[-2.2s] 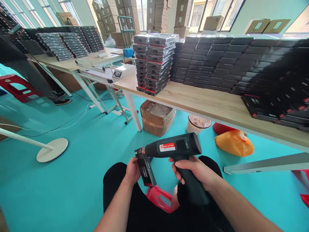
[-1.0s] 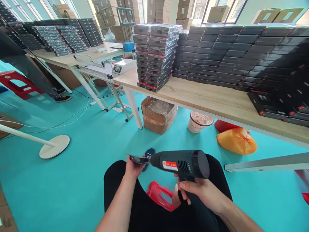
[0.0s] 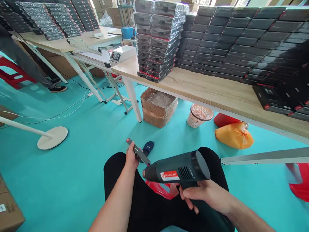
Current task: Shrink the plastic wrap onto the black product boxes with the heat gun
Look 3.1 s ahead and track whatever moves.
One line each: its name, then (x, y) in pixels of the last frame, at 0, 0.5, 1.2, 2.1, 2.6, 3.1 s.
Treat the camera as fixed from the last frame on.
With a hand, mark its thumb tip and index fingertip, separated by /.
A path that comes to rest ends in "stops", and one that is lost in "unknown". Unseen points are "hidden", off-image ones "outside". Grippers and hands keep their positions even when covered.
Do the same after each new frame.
left hand: (133, 142)/(134, 144) (130, 142)/(137, 142) (133, 147)/(136, 141) (144, 151)/(145, 145) (143, 150)/(144, 144) (140, 147)/(142, 145)
right hand: (181, 192)/(182, 197) (184, 186)/(178, 187) (203, 181)/(194, 177) (176, 167)/(175, 166) (186, 161)/(183, 160) (185, 161)/(179, 159)

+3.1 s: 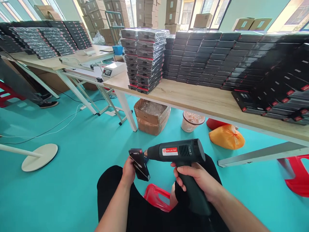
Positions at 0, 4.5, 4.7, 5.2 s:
left hand: (136, 158)/(138, 155) (173, 162)/(174, 157) (173, 164)/(173, 157) (173, 165)/(173, 162)
right hand: (178, 167)/(174, 166) (241, 183)/(231, 183) (233, 175)/(226, 176) (217, 173)/(212, 173)

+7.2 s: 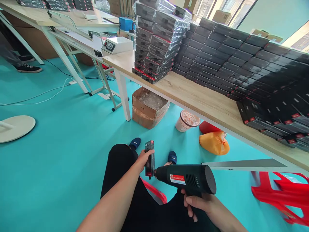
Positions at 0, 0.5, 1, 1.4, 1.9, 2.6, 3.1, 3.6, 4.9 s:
right hand: (185, 195)/(181, 194) (177, 154)/(177, 154) (185, 194)/(182, 191) (198, 183)/(190, 181) (185, 174)/(182, 174) (199, 165)/(192, 165) (182, 176)/(186, 183) (181, 185)/(176, 179) (193, 182)/(190, 180)

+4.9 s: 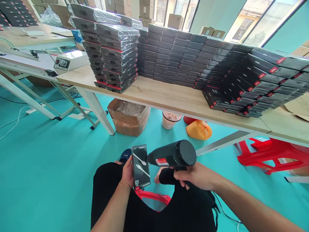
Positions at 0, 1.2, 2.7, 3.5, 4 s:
right hand: (177, 182)/(176, 181) (162, 181)/(163, 180) (171, 187)/(170, 191) (172, 177)/(169, 177) (184, 176)/(180, 176)

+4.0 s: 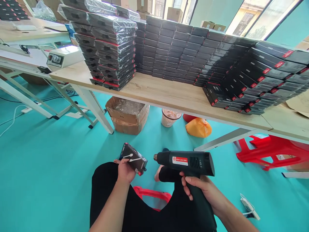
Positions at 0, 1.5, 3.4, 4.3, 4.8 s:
right hand: (185, 176)/(180, 176) (169, 155)/(168, 155) (168, 181)/(167, 181) (179, 187)/(178, 187) (169, 191)/(165, 194)

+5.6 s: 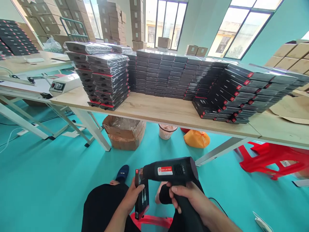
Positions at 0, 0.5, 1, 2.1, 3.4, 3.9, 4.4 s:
left hand: (145, 186)/(142, 175) (127, 179)/(128, 174) (128, 183)/(126, 177) (137, 186)/(141, 177) (133, 183)/(135, 176) (126, 182)/(124, 181) (124, 181)/(125, 175)
right hand: (173, 186)/(170, 190) (181, 184)/(177, 187) (184, 197)/(180, 199) (167, 192)/(167, 192) (173, 179)/(172, 181) (170, 213)/(170, 211) (175, 216)/(176, 222)

